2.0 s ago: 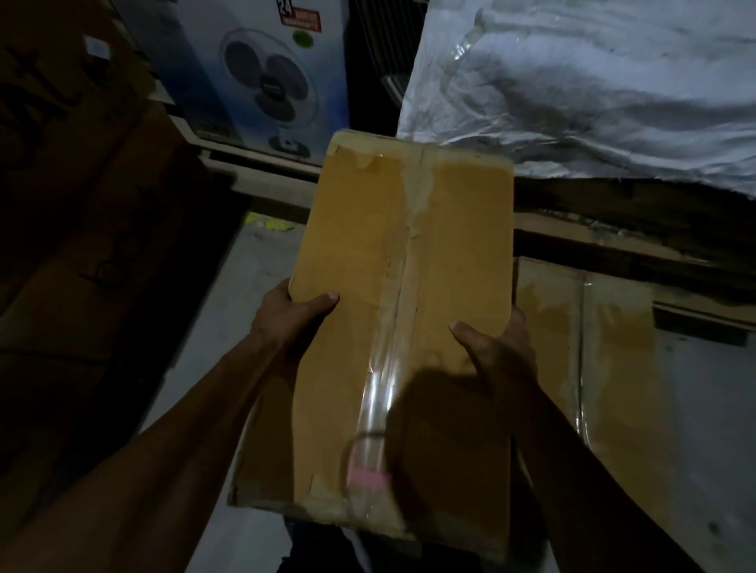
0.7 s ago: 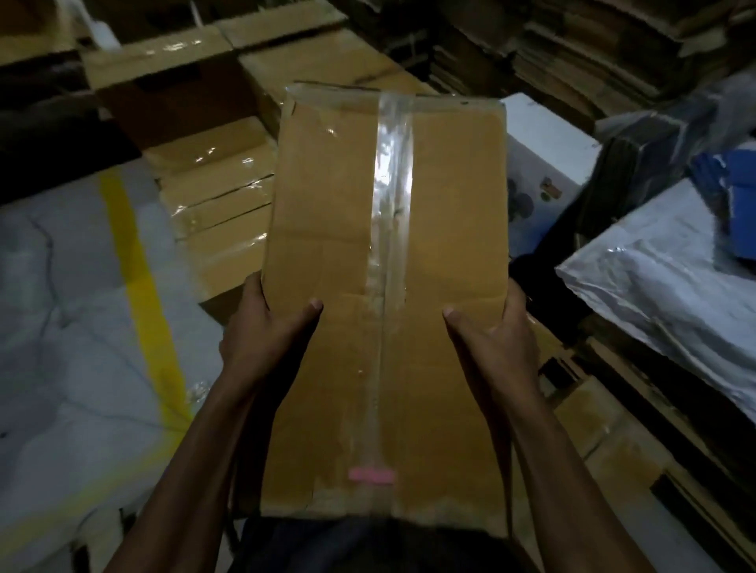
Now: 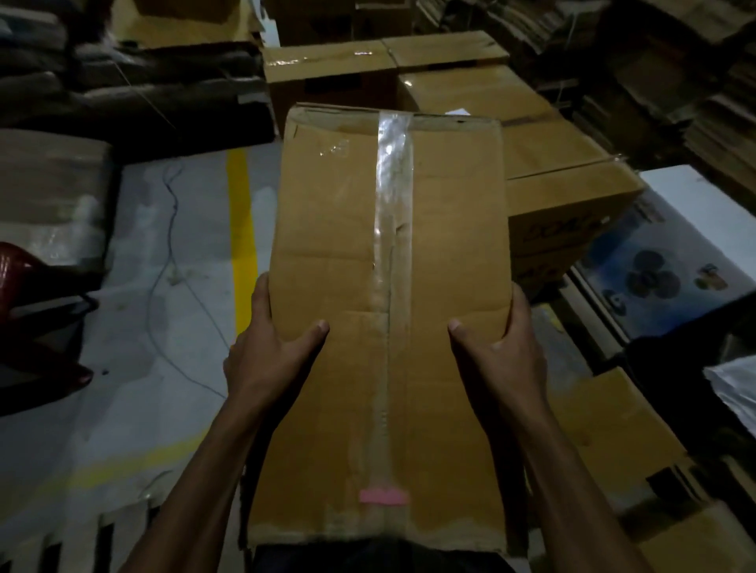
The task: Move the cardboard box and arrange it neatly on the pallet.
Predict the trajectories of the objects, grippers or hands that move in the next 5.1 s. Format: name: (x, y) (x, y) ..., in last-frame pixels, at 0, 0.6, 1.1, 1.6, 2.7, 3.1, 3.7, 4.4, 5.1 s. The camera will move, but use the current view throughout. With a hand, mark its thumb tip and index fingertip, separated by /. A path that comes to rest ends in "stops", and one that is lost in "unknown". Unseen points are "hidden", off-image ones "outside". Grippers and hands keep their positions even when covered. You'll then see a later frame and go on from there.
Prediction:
taped cardboard box with pink sticker: (387, 317) (238, 185) (201, 83) (180, 63) (273, 39) (282, 47) (300, 56) (333, 72) (340, 88)
left hand: (327, 319)/(264, 267) (200, 200)/(150, 174) (170, 98)/(130, 79) (152, 57)/(132, 35) (255, 19)/(259, 5) (272, 25)/(284, 15) (294, 34)/(310, 35) (328, 67)/(337, 67) (333, 83)/(344, 79)
right hand: (452, 317)/(508, 280) (301, 194)/(349, 154) (254, 99)/(294, 70) (216, 68)/(257, 49) (284, 34)/(315, 32) (286, 41)/(307, 47) (306, 58)/(326, 73) (339, 90)/(358, 100) (343, 115)/(361, 125)

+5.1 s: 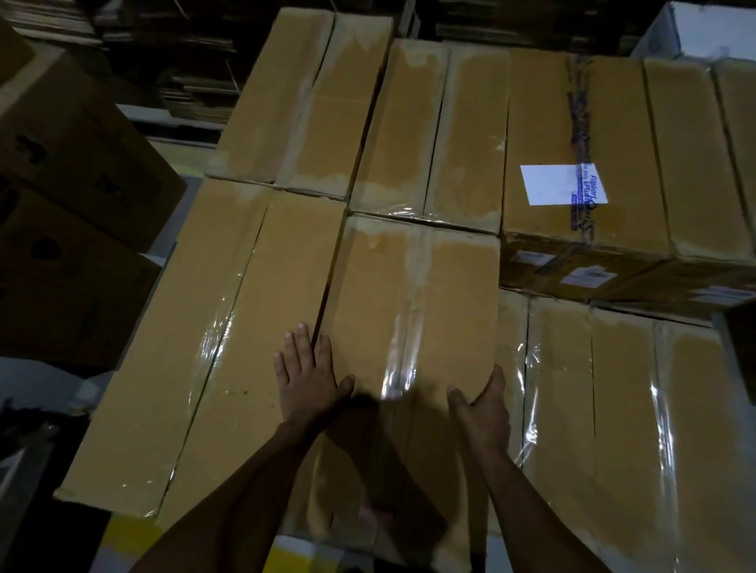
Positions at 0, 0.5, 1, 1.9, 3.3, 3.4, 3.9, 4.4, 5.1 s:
taped cardboard box with pink sticker: (405, 372) (403, 372) (397, 388) (399, 383) (397, 390) stops
left hand: (354, 371)/(318, 328) (335, 396)/(321, 347) outside/(284, 494) (259, 534)/(291, 485) (111, 497)/(106, 414) (112, 496)/(105, 414) (115, 492)/(109, 412) (89, 513)/(93, 449) outside
right hand: (450, 392)/(495, 366) (444, 426)/(493, 395) outside/(445, 507) (416, 564)/(443, 510) (237, 533)/(262, 462) (239, 532)/(263, 462) (242, 529)/(262, 460) (222, 569)/(255, 506) outside

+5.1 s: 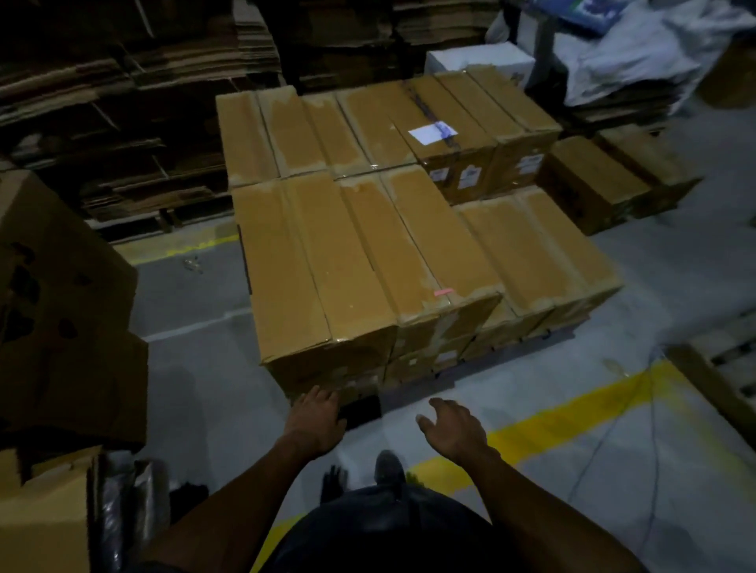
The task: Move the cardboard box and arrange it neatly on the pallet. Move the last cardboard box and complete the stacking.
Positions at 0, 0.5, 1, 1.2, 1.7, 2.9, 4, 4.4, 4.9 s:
left hand: (344, 419)/(333, 397) (421, 456)/(415, 430) (660, 385)/(620, 366) (705, 338)/(681, 324) (748, 227)/(717, 222) (739, 108)/(722, 107) outside/(747, 72) (738, 73)/(724, 81) (725, 64)/(715, 77)
right hand: (418, 416)/(435, 401) (508, 476)/(522, 463) (733, 412)/(734, 401) outside outside outside outside (748, 48)/(731, 50) (716, 45)/(696, 49)

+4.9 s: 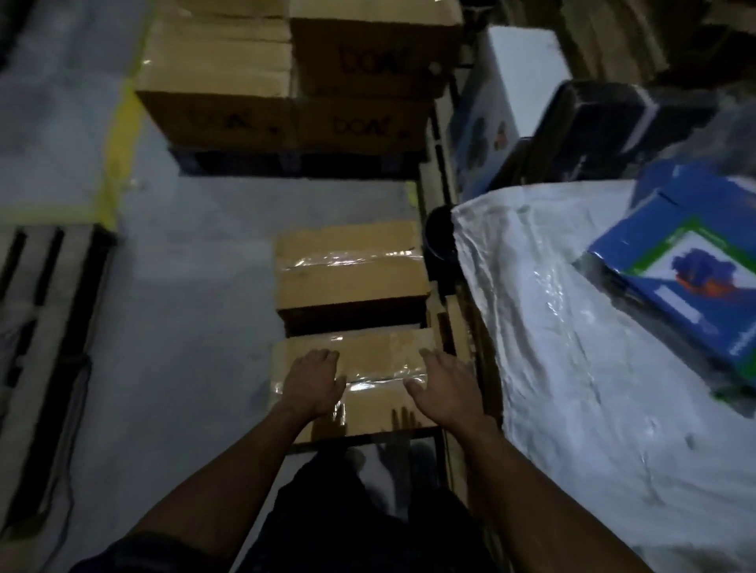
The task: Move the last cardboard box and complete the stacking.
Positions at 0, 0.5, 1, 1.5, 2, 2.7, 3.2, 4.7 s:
worn cardboard box with clear tape: (360, 384) (360, 384) (356, 389) (341, 390) (288, 399) (285, 398) (277, 404) outside
left hand: (345, 374)/(333, 355) (347, 396)/(327, 408) (328, 411)/(329, 426) (323, 416)/(320, 426) (258, 417)/(231, 423) (278, 429)/(239, 433) (241, 434)/(194, 439) outside
right hand: (405, 375)/(422, 345) (382, 361)/(383, 333) (358, 359)/(360, 327) (350, 362)/(355, 336) (308, 379)/(316, 358) (306, 394)/(312, 361) (294, 390)/(302, 352) outside/(29, 34)

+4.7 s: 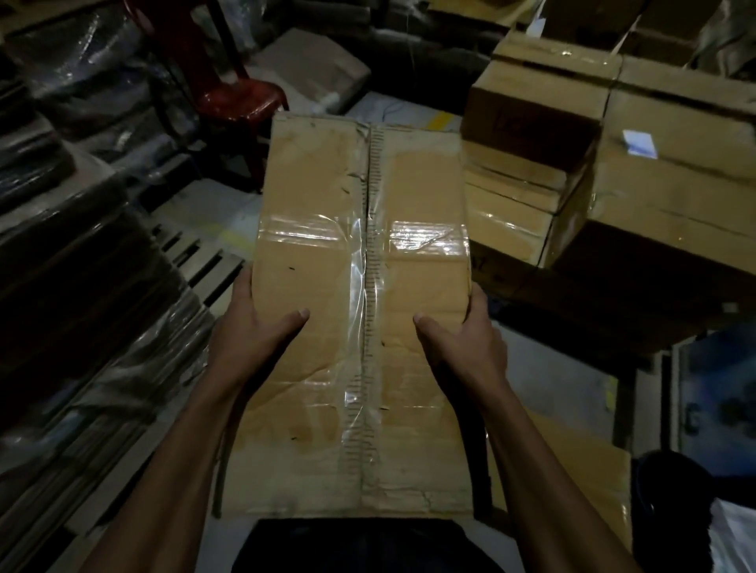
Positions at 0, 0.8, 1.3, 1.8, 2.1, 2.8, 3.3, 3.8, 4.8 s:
worn cardboard box with clear tape: (360, 313) (378, 43) (439, 21) (475, 22) (477, 35) (480, 41) (498, 56) (505, 69) (523, 97)
left hand: (311, 309)/(269, 262) (359, 95)/(343, 75) (418, 62)/(409, 46) (461, 50)/(460, 35) (472, 43)/(483, 33) (484, 38)/(500, 35) (501, 56)/(516, 56) (506, 77)/(520, 70) (521, 104)/(537, 101)
right hand: (419, 309)/(467, 279) (423, 116)/(465, 114) (466, 82)/(501, 86) (496, 62)/(528, 74) (491, 63)/(519, 73) (487, 65)/(507, 81) (497, 75)/(508, 92) (496, 93)/(502, 112) (506, 131)/(516, 144)

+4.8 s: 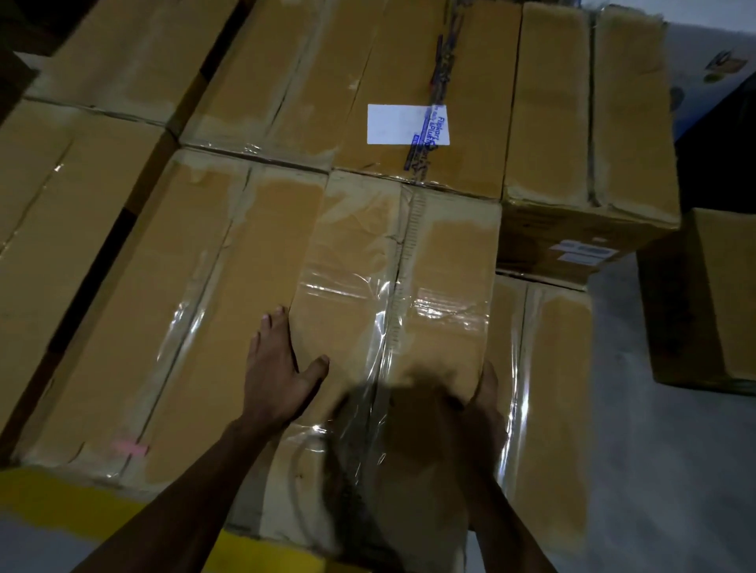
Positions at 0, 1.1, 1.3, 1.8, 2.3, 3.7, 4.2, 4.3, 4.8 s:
worn cardboard box with clear tape: (378, 360) (392, 312) (397, 305) (400, 302) (396, 307) (370, 312) (370, 312) (370, 312) hidden
left hand: (324, 355)/(278, 308) (285, 470)/(265, 402) (261, 526)/(250, 443) (223, 509)/(243, 451) (223, 556)/(228, 511) outside outside outside outside
right hand: (439, 386)/(488, 358) (410, 501)/(454, 454) (379, 557)/(436, 495) (391, 561)/(434, 493) outside/(416, 552) outside outside outside outside

